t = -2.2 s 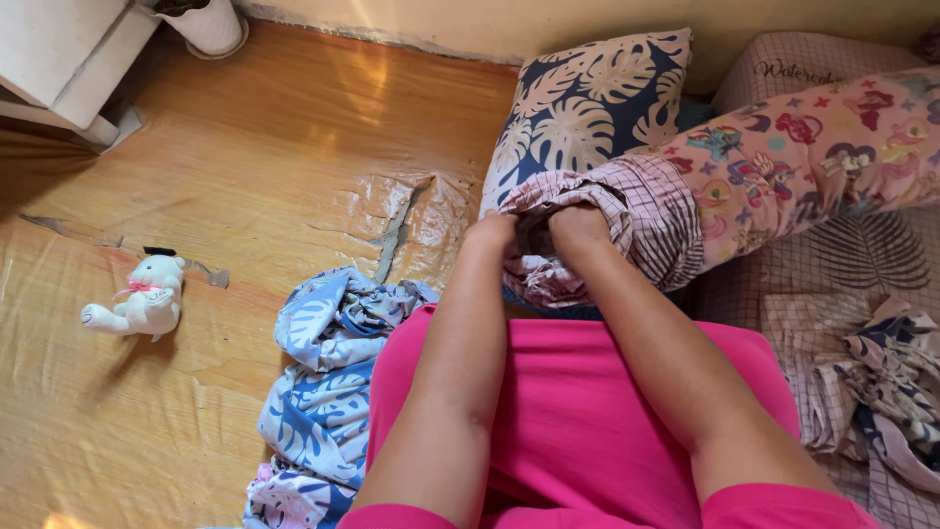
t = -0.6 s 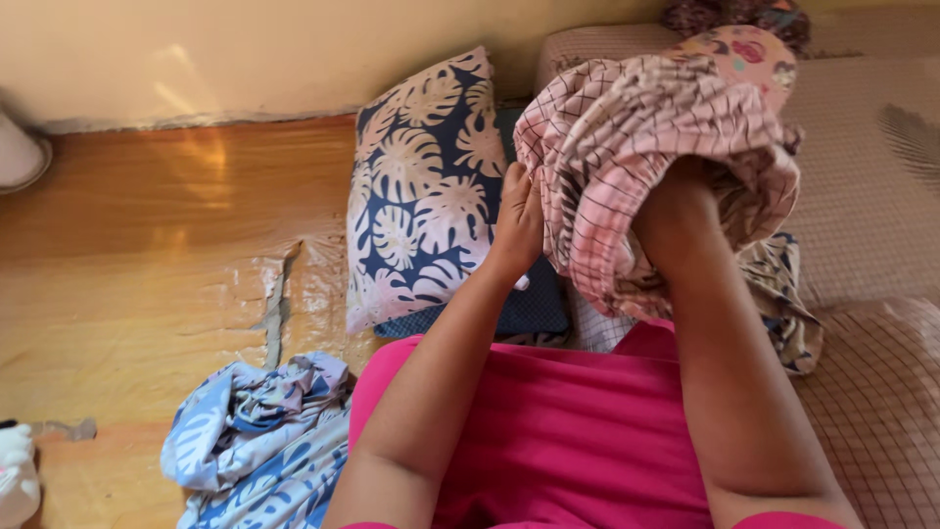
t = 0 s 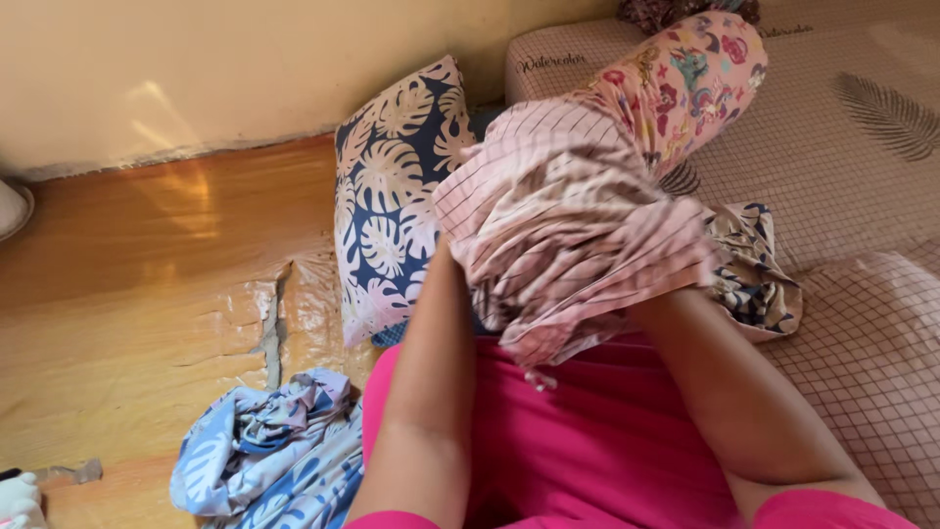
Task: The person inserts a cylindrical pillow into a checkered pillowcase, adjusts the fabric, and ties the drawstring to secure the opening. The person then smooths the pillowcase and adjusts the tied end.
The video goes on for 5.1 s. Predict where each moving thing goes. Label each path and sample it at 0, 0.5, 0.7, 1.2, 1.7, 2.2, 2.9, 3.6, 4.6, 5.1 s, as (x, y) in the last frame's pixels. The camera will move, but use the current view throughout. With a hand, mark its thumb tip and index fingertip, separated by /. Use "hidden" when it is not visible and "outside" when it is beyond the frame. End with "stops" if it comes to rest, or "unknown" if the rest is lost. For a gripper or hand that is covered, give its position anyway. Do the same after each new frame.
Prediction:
pink cartoon-print cylindrical pillow: (668, 96) (633, 122) (635, 116) (659, 81) (715, 44) (682, 102) (723, 64) (666, 115) (638, 105) (640, 109)
pink checkered pillowcase: (566, 228) (574, 286) (533, 267) (585, 212) (582, 140) (597, 128) (541, 123) (508, 127) (485, 216) (498, 214)
left hand: (481, 152)/(500, 144) (524, 206)/(527, 196) (471, 160)/(454, 161) (524, 190)/(516, 177) (493, 178)/(516, 184) (538, 196)/(548, 187) (393, 126)/(386, 128) (505, 233)/(472, 156) (458, 210)/(458, 218) (409, 190)/(425, 209)
right hand: (558, 165)/(590, 99) (515, 192)/(546, 124) (511, 257)/(525, 199) (546, 199)/(585, 122) (609, 120)/(662, 48) (636, 103)/(709, 68) (569, 145)/(613, 116) (498, 182)/(514, 152) (527, 149)/(533, 140) (601, 143)/(625, 145)

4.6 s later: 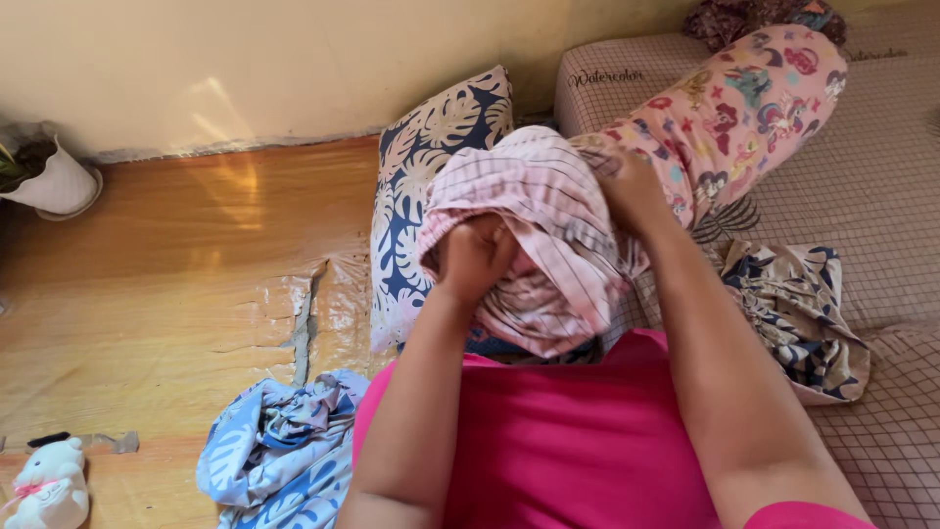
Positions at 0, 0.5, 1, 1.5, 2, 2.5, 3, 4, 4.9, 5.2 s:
pink cartoon-print cylindrical pillow: (712, 129) (712, 132) (662, 108) (676, 111) (691, 137) (696, 125) (715, 129) (675, 168) (678, 173) (705, 167)
pink checkered pillowcase: (536, 235) (549, 233) (462, 197) (479, 211) (501, 232) (494, 230) (518, 236) (509, 280) (536, 283) (511, 244)
left hand: (509, 230)/(509, 237) (461, 205)/(475, 225) (376, 197)/(392, 176) (374, 200)/(390, 170) (387, 196)/(398, 179) (393, 206)/(407, 189) (387, 207)/(405, 189) (442, 263)/(434, 268) (484, 254)/(467, 285) (470, 213)/(462, 196)
right hand: (585, 168)/(591, 158) (662, 163)/(689, 167) (548, 183)/(591, 161) (712, 189)/(726, 174) (610, 188)/(628, 179) (612, 154)/(628, 156) (669, 157)/(685, 160) (459, 197)/(475, 197) (492, 255)/(494, 253) (567, 153)/(595, 143)

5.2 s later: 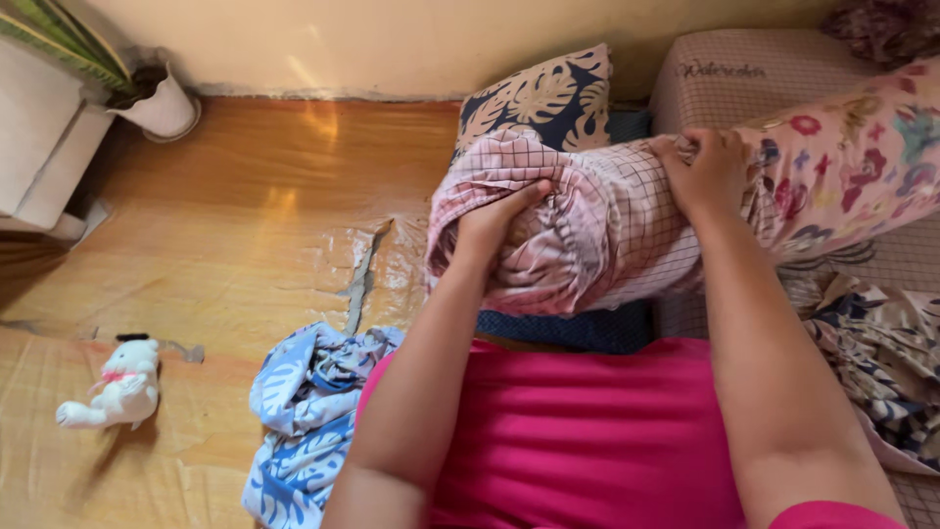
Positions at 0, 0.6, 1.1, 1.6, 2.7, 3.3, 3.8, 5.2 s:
pink cartoon-print cylindrical pillow: (822, 173) (908, 217) (867, 251) (861, 256) (818, 219) (819, 164) (810, 170) (806, 167)
pink checkered pillowcase: (580, 228) (614, 214) (599, 228) (602, 222) (564, 235) (579, 218) (584, 212) (590, 222)
left hand: (547, 189)/(540, 170) (507, 161)/(497, 151) (504, 191)/(501, 161) (495, 185)/(524, 176) (428, 149)/(443, 172) (465, 152)/(494, 202) (509, 224)/(503, 197) (539, 239)/(530, 238)
right hand: (657, 139)/(691, 131) (805, 158)/(805, 165) (636, 176)/(639, 176) (696, 128)/(707, 147) (613, 202)/(630, 206) (595, 189)/(599, 191) (619, 173)/(625, 181) (623, 162)/(641, 169)

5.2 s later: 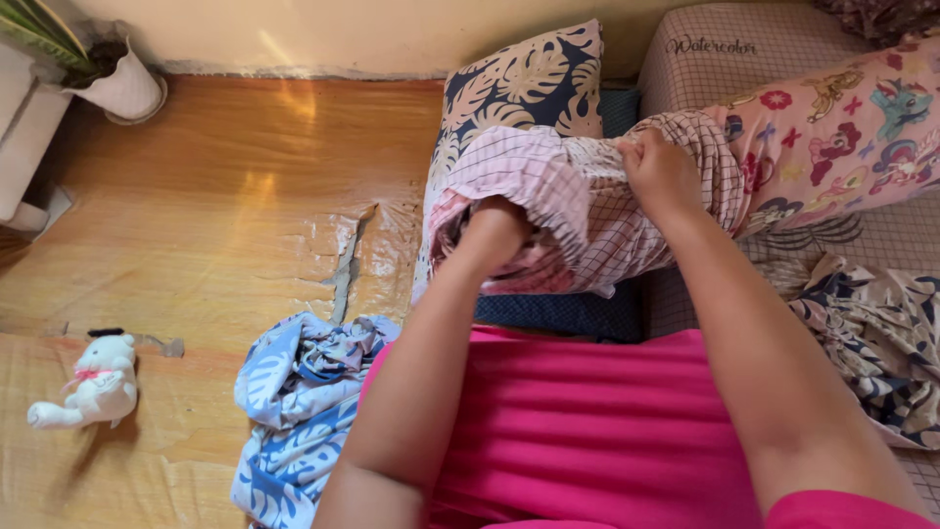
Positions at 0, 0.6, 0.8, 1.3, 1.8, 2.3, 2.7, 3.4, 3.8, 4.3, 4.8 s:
pink cartoon-print cylindrical pillow: (808, 147) (795, 145) (805, 139) (786, 103) (798, 107) (834, 94) (818, 95) (770, 39) (728, 39) (709, 38) (760, 18)
pink checkered pillowcase: (587, 206) (593, 212) (601, 216) (559, 180) (563, 170) (606, 198) (613, 197) (544, 127) (552, 128) (569, 163) (686, 165)
left hand: (535, 223)/(525, 223) (522, 239)/(503, 243) (517, 208)/(507, 214) (453, 160)/(466, 153) (467, 166)/(464, 147) (528, 178)/(528, 159) (502, 176)/(491, 168) (436, 160)/(452, 169) (489, 185)/(443, 154) (519, 200)/(493, 171) (649, 268)/(588, 280)
right hand: (622, 143)/(640, 151) (639, 146)/(678, 149) (688, 146)/(728, 154) (574, 196)/(619, 194) (641, 123)/(640, 139) (619, 124)/(657, 144) (795, 142)/(818, 133) (565, 167)/(591, 165) (598, 122)/(605, 132) (574, 138)/(601, 142) (786, 117)/(796, 144)

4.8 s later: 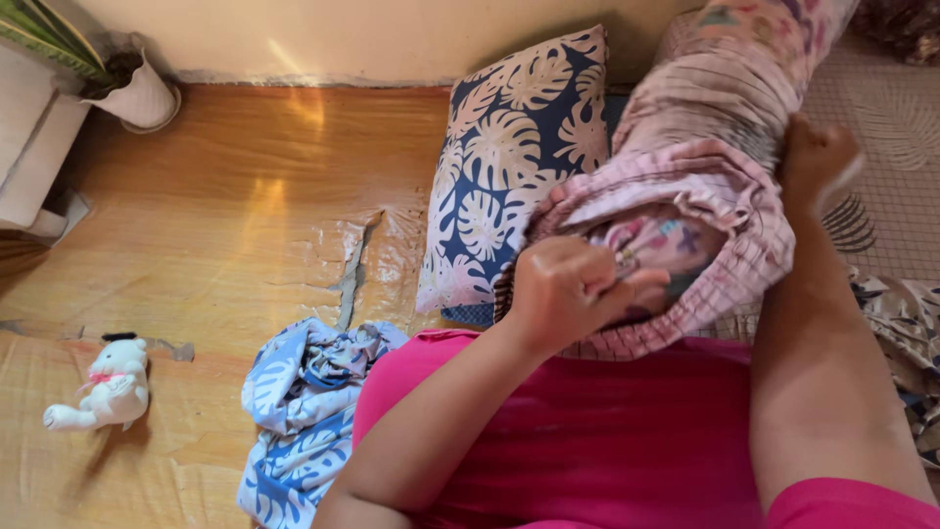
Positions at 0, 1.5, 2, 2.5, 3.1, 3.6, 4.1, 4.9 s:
pink cartoon-print cylindrical pillow: (764, 32) (679, 79) (683, 69) (704, 47) (667, 79) (672, 79) (664, 63) (670, 82)
pink checkered pillowcase: (690, 176) (552, 197) (544, 173) (639, 127) (599, 141) (577, 156) (508, 180) (468, 213)
left hand: (650, 281)/(589, 292) (480, 198)/(485, 199) (477, 148)/(485, 148) (490, 136)/(507, 177) (536, 161)/(534, 187) (458, 140)/(471, 170) (365, 168)/(383, 182) (211, 183)/(262, 202)
right hand: (793, 129)/(803, 156) (572, 174)/(588, 168) (613, 158)/(609, 162) (740, 89)/(737, 124) (581, 162)/(578, 174) (555, 236)/(586, 198) (588, 181)/(595, 164) (685, 138)/(683, 131)

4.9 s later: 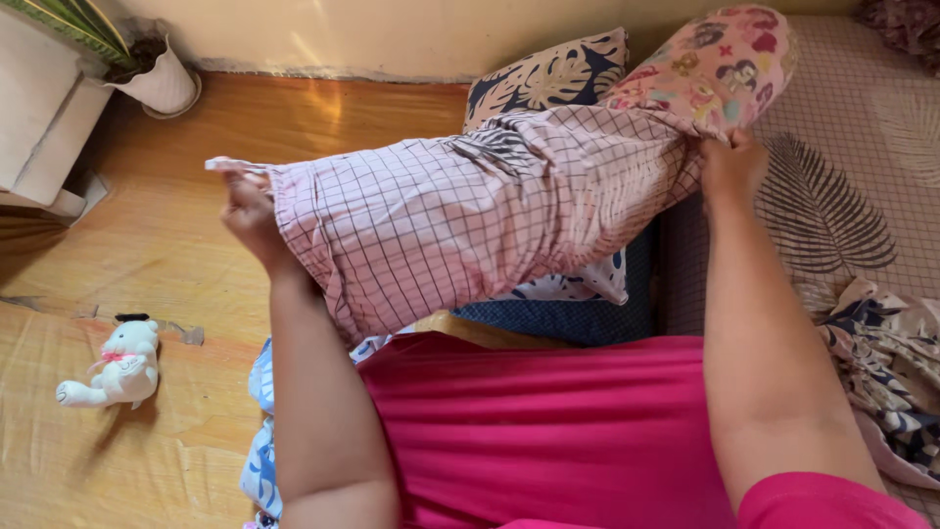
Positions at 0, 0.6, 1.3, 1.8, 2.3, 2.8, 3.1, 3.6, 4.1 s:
pink cartoon-print cylindrical pillow: (690, 85) (661, 125) (648, 114) (564, 127) (526, 94) (557, 215) (543, 242) (538, 271) (672, 103)
pink checkered pillowcase: (477, 213) (505, 258) (509, 260) (470, 297) (312, 236) (372, 171) (370, 202) (377, 208) (464, 137)
left hand: (219, 175)/(270, 196) (383, 205)/(378, 217) (544, 168)/(542, 161) (456, 197)/(455, 212) (347, 139)/(350, 131) (452, 187)/(458, 187) (471, 184)/(446, 177) (489, 185)/(491, 185) (601, 204)/(594, 175)
right hand: (703, 143)/(701, 136) (642, 161)/(638, 179) (653, 161)/(645, 172) (495, 250)/(501, 243) (566, 188)/(561, 182) (570, 217)/(597, 137) (573, 238)/(602, 191) (534, 261)/(552, 243) (598, 144)/(603, 123)

